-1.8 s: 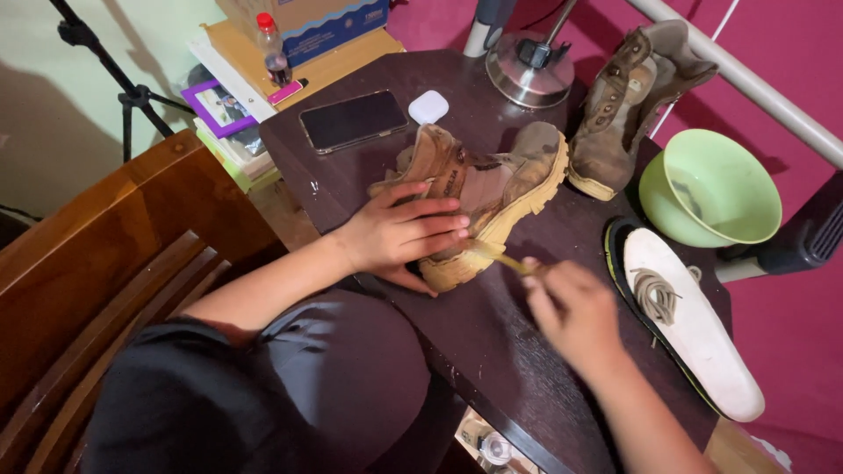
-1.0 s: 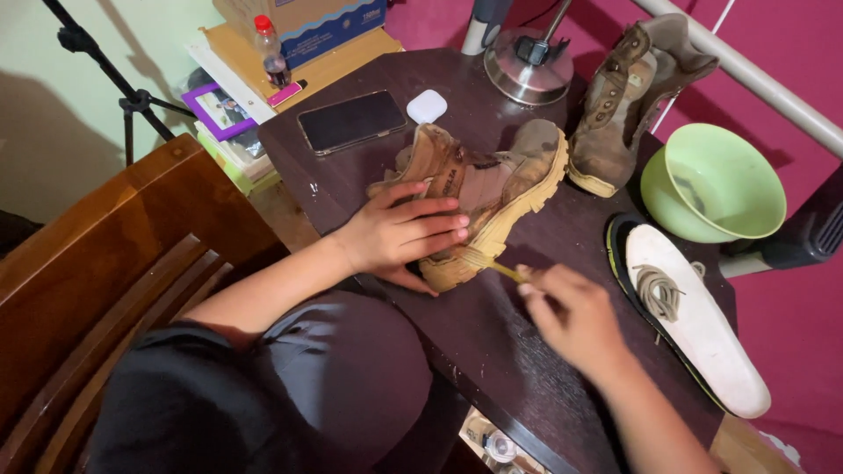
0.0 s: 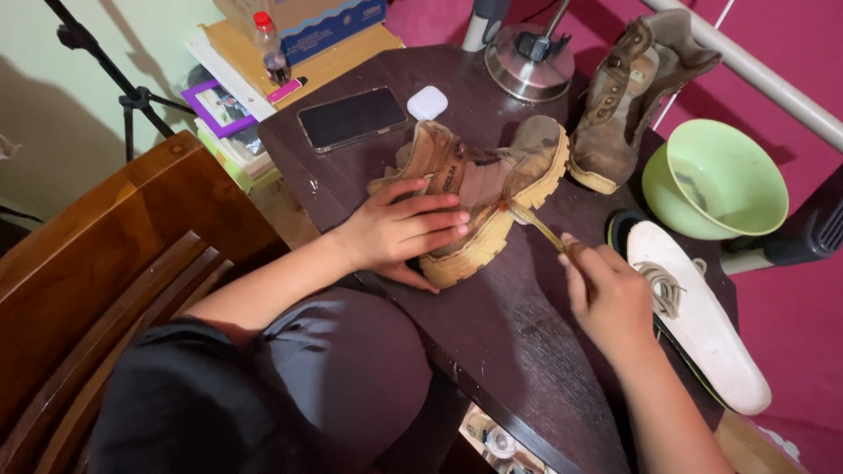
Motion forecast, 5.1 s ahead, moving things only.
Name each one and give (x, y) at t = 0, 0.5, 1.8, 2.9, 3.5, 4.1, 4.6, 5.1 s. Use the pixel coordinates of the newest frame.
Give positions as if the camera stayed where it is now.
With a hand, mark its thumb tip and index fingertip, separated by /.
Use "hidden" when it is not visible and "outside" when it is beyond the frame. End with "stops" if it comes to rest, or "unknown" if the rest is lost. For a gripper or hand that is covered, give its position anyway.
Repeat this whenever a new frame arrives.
yellow toothbrush: (543, 229) (548, 229) (529, 247) (529, 246) (529, 244) (528, 246) (513, 258) (509, 266)
left hand: (445, 295)/(464, 233) (442, 296)/(462, 235) (344, 164)/(319, 79) (353, 152)/(344, 101) (350, 147)/(350, 110) (342, 158)/(316, 79) (449, 267)/(453, 212) (445, 294)/(457, 238)
right hand: (565, 261)/(566, 254) (570, 264)/(569, 262) (553, 275)/(542, 268) (553, 274)/(544, 266) (551, 272)/(543, 265) (551, 273)/(543, 266) (531, 283)/(529, 285) (531, 288)/(522, 284)

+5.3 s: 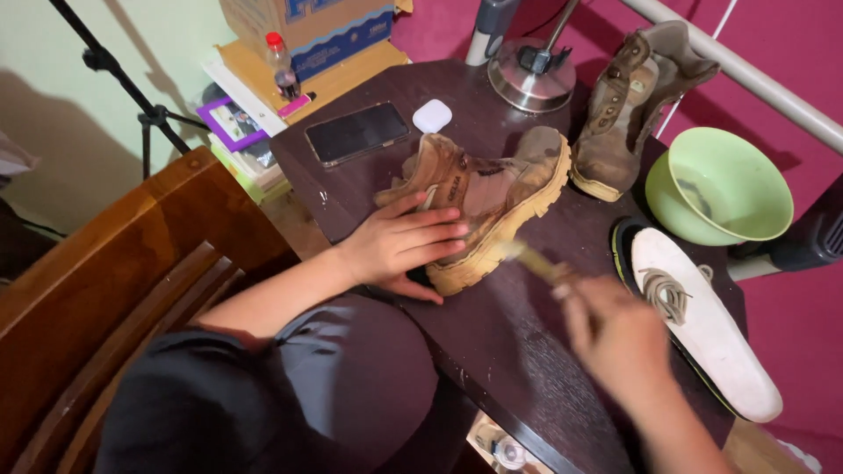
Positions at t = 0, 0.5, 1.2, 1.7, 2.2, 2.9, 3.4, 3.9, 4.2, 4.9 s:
yellow toothbrush: (543, 266) (529, 272) (505, 279) (535, 269) (506, 279) (543, 253) (539, 248) (520, 264) (544, 242) (544, 241)
right hand: (571, 298)/(560, 281) (560, 304)/(552, 287) (526, 303)/(522, 301) (567, 291)/(560, 282) (533, 302)/(527, 300) (569, 288)/(566, 276) (559, 280)/(556, 271) (539, 289)/(534, 286) (563, 271)/(559, 266) (562, 272)/(557, 266)

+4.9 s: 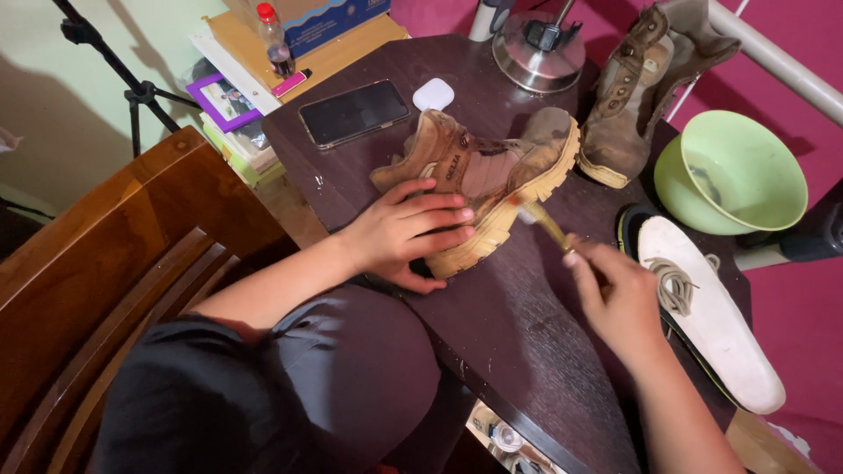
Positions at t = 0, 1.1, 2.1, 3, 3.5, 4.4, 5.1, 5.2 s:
yellow toothbrush: (551, 226) (497, 292) (541, 253) (505, 270) (526, 257) (543, 256) (536, 262) (517, 258)
right hand: (569, 258)/(563, 253) (531, 327)/(512, 299) (572, 272)/(561, 264) (527, 292)/(517, 281) (554, 276)/(551, 281) (572, 269)/(569, 268) (566, 286)/(559, 280) (544, 288)/(539, 285)

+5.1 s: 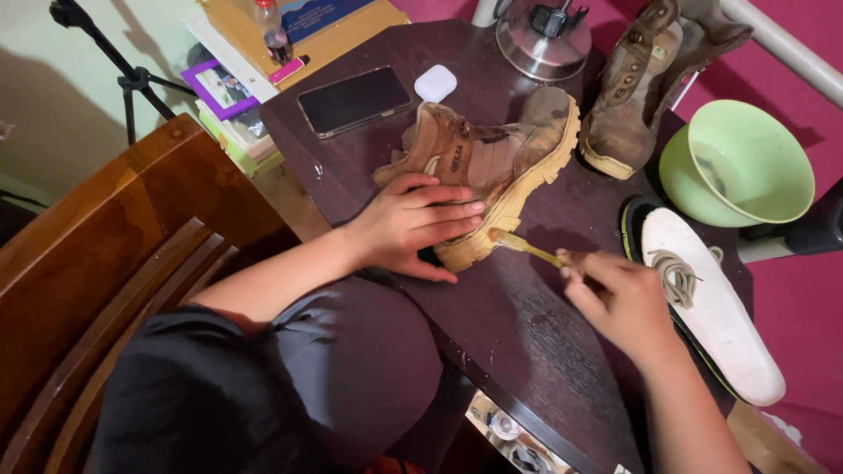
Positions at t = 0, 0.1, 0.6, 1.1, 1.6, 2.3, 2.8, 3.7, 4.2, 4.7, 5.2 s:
brown boot with tan sole: (491, 169) (489, 168) (493, 167) (492, 167) (493, 166) (495, 162) (495, 171) (491, 214) (470, 234) (471, 236) (462, 236)
yellow toothbrush: (537, 253) (519, 249) (548, 242) (532, 221) (556, 221) (559, 213) (564, 214) (586, 218) (562, 242) (550, 238) (530, 252)
left hand: (463, 282)/(480, 224) (461, 283)/(478, 225) (465, 283)/(481, 225) (463, 282)/(480, 224) (464, 284)/(483, 224) (481, 262)/(506, 209) (466, 288)/(488, 186) (455, 314)/(517, 306) (453, 303)/(488, 304) (459, 309)/(488, 304) (463, 323)/(486, 306)
right hand: (568, 277)/(561, 271) (545, 279)/(541, 277) (590, 269)/(570, 262) (552, 250)/(541, 235) (579, 242)/(571, 233) (581, 247)/(577, 230) (586, 247)/(583, 230) (603, 246)/(602, 232) (604, 257)/(592, 243) (570, 254)/(566, 251) (552, 267)/(548, 258)

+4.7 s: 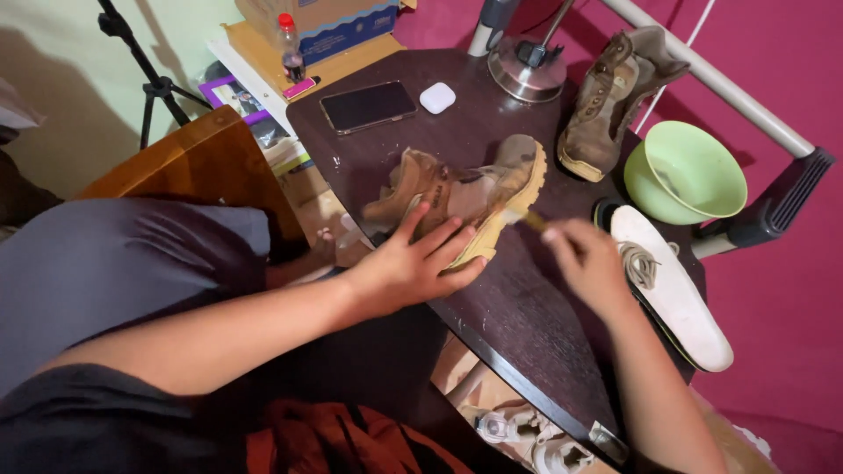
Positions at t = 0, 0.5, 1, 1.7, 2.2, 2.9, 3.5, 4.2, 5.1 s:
yellow toothbrush: (532, 220) (515, 233) (525, 232) (515, 239) (512, 247) (536, 227) (541, 226) (540, 219) (541, 216)
left hand: (456, 268)/(482, 263) (460, 279)/(480, 264) (459, 280)/(476, 263) (454, 285)/(477, 266) (452, 282)/(476, 265) (459, 284)/(486, 269) (452, 290)/(491, 275) (436, 290)/(489, 267) (447, 307)/(494, 267)
right hand: (548, 232)/(545, 231) (533, 245)/(530, 239) (545, 247)/(538, 245) (535, 256)/(523, 255) (529, 260)/(515, 261) (549, 243)/(534, 236) (557, 245)/(549, 244) (564, 235)/(555, 228) (558, 238)/(545, 231)

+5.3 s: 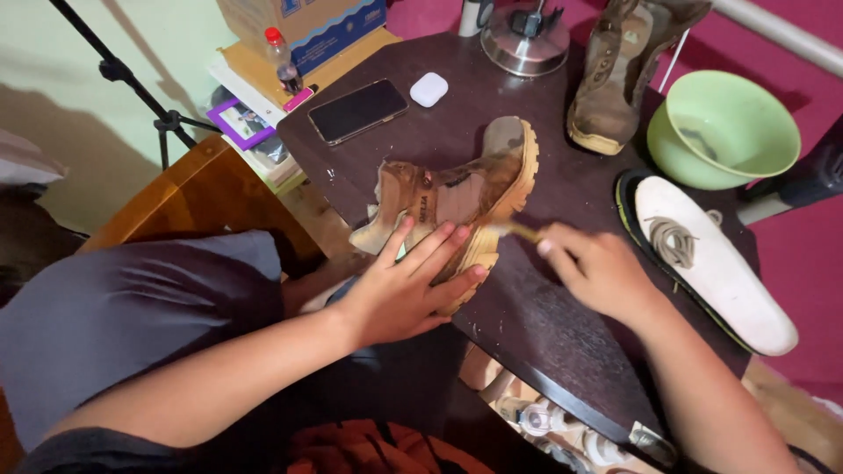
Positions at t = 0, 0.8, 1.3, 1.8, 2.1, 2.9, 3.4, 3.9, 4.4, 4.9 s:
yellow toothbrush: (522, 232) (521, 231) (517, 235) (520, 233) (530, 216) (513, 237) (515, 237) (522, 234) (523, 246) (528, 233)
right hand: (548, 248)/(537, 247) (546, 245)/(540, 250) (536, 249)/(536, 249) (537, 244)/(534, 249) (550, 227)/(548, 235) (532, 248)/(536, 259) (531, 249)/(525, 252) (539, 248)/(539, 253) (543, 256)/(537, 261) (547, 243)/(547, 250)

